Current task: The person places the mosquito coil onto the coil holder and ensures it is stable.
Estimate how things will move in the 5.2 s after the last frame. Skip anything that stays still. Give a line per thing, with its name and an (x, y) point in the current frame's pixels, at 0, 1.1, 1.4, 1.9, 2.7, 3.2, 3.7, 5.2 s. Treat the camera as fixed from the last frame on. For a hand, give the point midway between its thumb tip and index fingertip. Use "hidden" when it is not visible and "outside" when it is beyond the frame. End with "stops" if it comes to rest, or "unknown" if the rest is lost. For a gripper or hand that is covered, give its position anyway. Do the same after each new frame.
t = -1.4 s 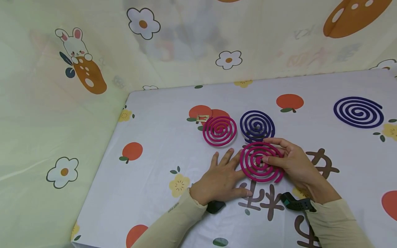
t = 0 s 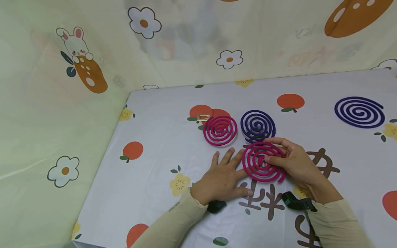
right hand: (269, 148) (268, 148) (268, 148) (269, 149) (270, 149) (272, 146) (272, 149) (345, 115)

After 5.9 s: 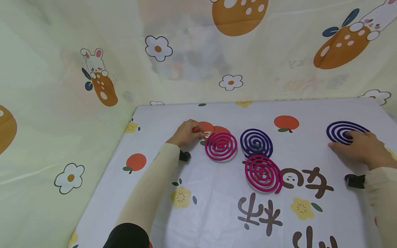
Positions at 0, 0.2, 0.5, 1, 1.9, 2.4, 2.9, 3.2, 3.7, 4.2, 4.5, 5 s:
purple mosquito coil: (349, 135) (347, 138) (344, 145) (338, 156) (326, 174) (320, 179) (314, 184) (310, 185) (308, 181) (315, 182) (296, 185) (280, 195)
small metal coil holder: (207, 134) (205, 136) (201, 141) (197, 160) (226, 187) (241, 197) (243, 198) (244, 198) (243, 199) (241, 197) (246, 200) hidden
left hand: (210, 134) (208, 135) (204, 143) (201, 160) (228, 186) (242, 197) (245, 196) (246, 196) (244, 197) (239, 200) (244, 204) (259, 214)
right hand: (344, 140) (343, 144) (345, 152) (346, 159) (347, 178) unknown

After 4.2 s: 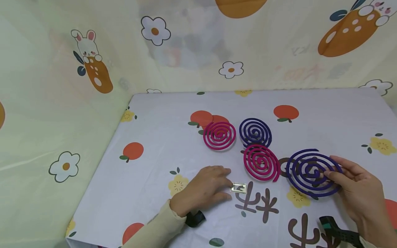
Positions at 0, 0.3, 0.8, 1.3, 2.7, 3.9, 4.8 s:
purple mosquito coil: (313, 173) (294, 176) (278, 185) (272, 189) (267, 193) stops
small metal coil holder: (239, 187) (244, 190) hidden hidden (266, 192) stops
left hand: (237, 189) (241, 194) (256, 203) (264, 205) unknown
right hand: (326, 162) (310, 166) (290, 173) (285, 176) (276, 179) stops

